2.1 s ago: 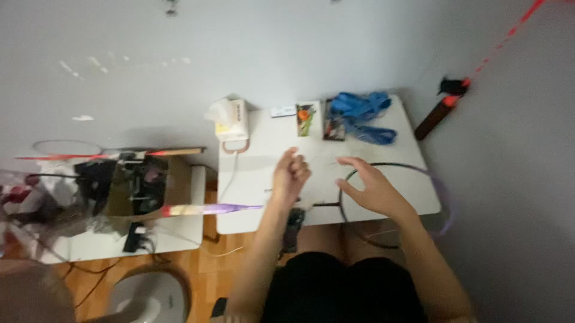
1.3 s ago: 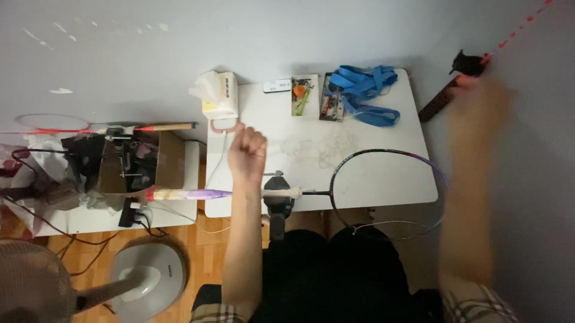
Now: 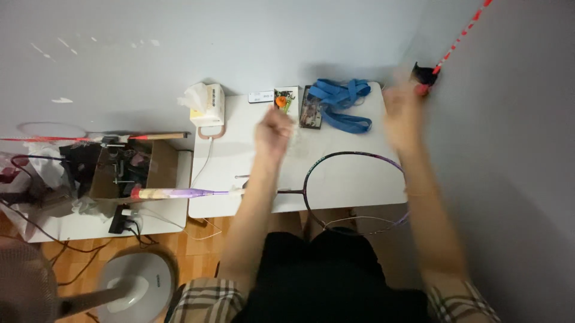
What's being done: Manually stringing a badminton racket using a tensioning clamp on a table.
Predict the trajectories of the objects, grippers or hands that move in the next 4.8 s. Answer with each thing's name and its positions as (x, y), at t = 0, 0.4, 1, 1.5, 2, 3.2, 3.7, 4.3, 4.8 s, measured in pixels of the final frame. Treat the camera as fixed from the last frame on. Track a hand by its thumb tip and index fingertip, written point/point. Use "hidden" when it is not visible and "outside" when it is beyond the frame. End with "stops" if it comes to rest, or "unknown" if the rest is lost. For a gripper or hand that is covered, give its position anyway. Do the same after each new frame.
thin white racket string: (337, 112) (323, 112) (328, 121) (313, 126) (314, 121) (346, 101) (333, 112) (324, 120) (295, 135)
left hand: (268, 108)/(270, 116) (273, 105)/(274, 99) (289, 111)/(289, 111) (292, 109)/(291, 112) (296, 115)/(294, 112) (195, 139)/(193, 144) (215, 127)/(217, 129) (183, 140)/(195, 154) (244, 109)/(248, 104)
right hand: (390, 96)/(396, 76) (379, 104)/(375, 108) (362, 120)/(357, 119) (328, 131)/(320, 123) (312, 147)/(316, 109) (462, 85)/(463, 73) (408, 94)/(405, 99) (415, 98)/(411, 95) (312, 142)/(312, 151)

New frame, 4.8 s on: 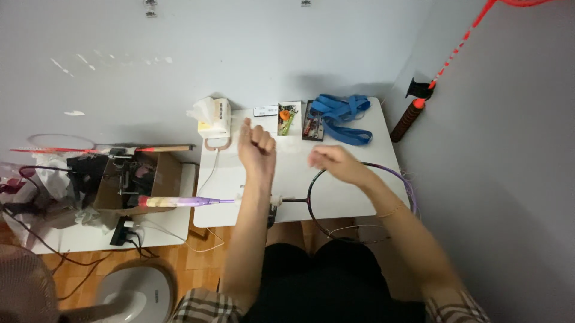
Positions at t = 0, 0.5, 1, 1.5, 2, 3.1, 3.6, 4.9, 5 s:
thin white racket string: (295, 151) (339, 129) (339, 123) (298, 142) (344, 123) (310, 146) (334, 137) (335, 131) (295, 150)
left hand: (247, 125)/(251, 120) (206, 140)/(206, 133) (156, 152)/(164, 156) (247, 125)/(251, 124) (269, 153)/(265, 173) (281, 123)/(287, 131) (257, 137)/(258, 144) (244, 134)/(245, 139) (262, 132)/(264, 137)
right hand: (311, 157)/(311, 166) (455, 103)/(446, 115) (436, 98)/(424, 110) (318, 152)/(317, 160) (419, 101)/(403, 119) (316, 168)/(326, 124) (403, 110)/(404, 108) (409, 113)/(410, 105) (340, 135)/(365, 107)

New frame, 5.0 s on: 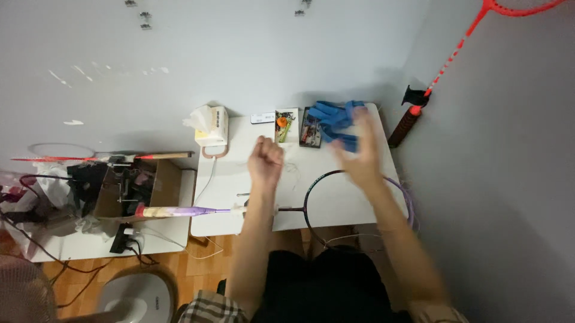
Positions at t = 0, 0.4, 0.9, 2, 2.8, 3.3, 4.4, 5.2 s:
thin white racket string: (292, 157) (327, 140) (309, 165) (342, 142) (336, 134) (303, 160) (287, 149) (293, 154)
left hand: (259, 139)/(261, 144) (230, 139)/(233, 141) (288, 139)/(289, 146) (246, 137)/(247, 142) (220, 137)/(224, 143) (286, 147)/(292, 154) (260, 143)/(269, 148) (271, 147)/(278, 152)
right hand: (336, 142)/(360, 115) (409, 130)/(405, 130) (307, 172)/(307, 173) (428, 122)/(422, 126) (439, 115)/(434, 120) (308, 169)/(301, 165) (291, 170)/(288, 153) (293, 171)/(292, 151)

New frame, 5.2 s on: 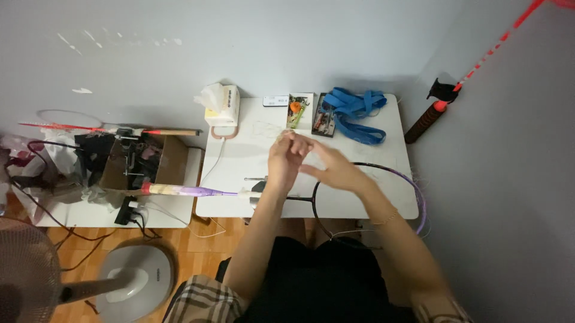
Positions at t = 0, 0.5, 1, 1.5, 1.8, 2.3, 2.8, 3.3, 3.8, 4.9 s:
thin white racket string: (307, 144) (305, 152) (331, 130) (327, 134) (322, 139) (324, 141) (345, 137) (411, 143) (409, 143) (312, 150)
left hand: (285, 134)/(292, 140) (269, 127)/(273, 131) (188, 134)/(189, 142) (153, 148)/(158, 162) (143, 163)/(145, 175) (144, 166)/(154, 175) (229, 156)/(229, 166) (261, 148)/(268, 143) (356, 155)/(393, 134) (309, 153)/(317, 139)
right hand: (306, 161)/(306, 141) (317, 161)/(324, 173) (462, 110)/(450, 120) (465, 122)/(469, 116) (465, 118)/(470, 119) (462, 119)/(466, 119) (459, 115)/(456, 116) (467, 110)/(452, 122) (462, 105)/(449, 126) (314, 160)/(317, 143)

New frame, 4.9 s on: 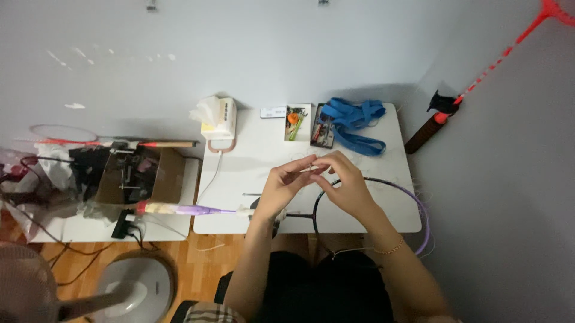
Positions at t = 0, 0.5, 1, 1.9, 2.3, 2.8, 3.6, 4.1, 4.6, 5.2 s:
thin white racket string: (310, 169) (315, 182) (319, 196) (317, 194) (313, 197) (313, 202) (314, 205) (321, 210) (317, 207) (317, 184)
left hand: (307, 172)/(315, 156) (309, 197)/(317, 163) (319, 214)/(324, 171) (313, 201)/(306, 182) (306, 198)/(308, 187) (305, 202)/(309, 192) (309, 203)/(316, 198) (318, 218)/(318, 209) (311, 208)/(312, 205) (275, 183)/(278, 182)
right hand: (312, 179)/(315, 162) (317, 185)/(320, 177) (327, 192)/(328, 189) (322, 197)/(328, 185) (319, 198)/(327, 183) (318, 208)/(325, 190) (323, 211)/(321, 203) (321, 216)/(324, 203) (325, 214)/(323, 195) (354, 194)/(353, 179)

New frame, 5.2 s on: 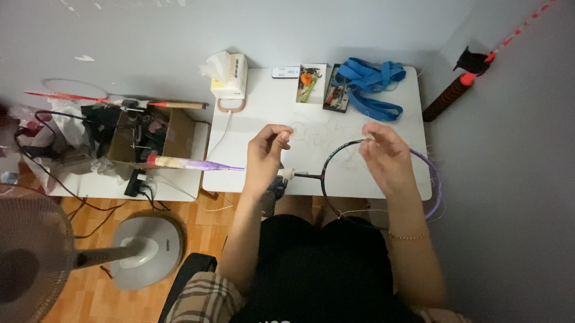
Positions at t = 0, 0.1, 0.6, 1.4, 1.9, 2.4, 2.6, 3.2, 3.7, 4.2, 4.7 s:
thin white racket string: (328, 135) (328, 134) (379, 111) (377, 96) (393, 97) (367, 81) (338, 88) (349, 88) (310, 120) (328, 107) (357, 89)
left hand: (285, 132)/(288, 132) (288, 132)/(294, 132) (230, 120)/(240, 116) (185, 126)/(185, 118) (275, 122)/(268, 128) (343, 99)/(351, 102) (324, 96)/(334, 99) (159, 101)/(168, 98) (310, 124)/(320, 112) (285, 117)/(288, 119) (274, 111)/(267, 123)
right hand: (366, 146)/(366, 131) (370, 138)/(371, 124) (427, 115)/(427, 104) (573, 80)/outside (489, 62)/(505, 60) (407, 69)/(411, 48) (339, 120)/(333, 110) (491, 88)/(501, 94) (307, 133)/(307, 93) (370, 102)/(377, 58) (464, 69)/(465, 55)

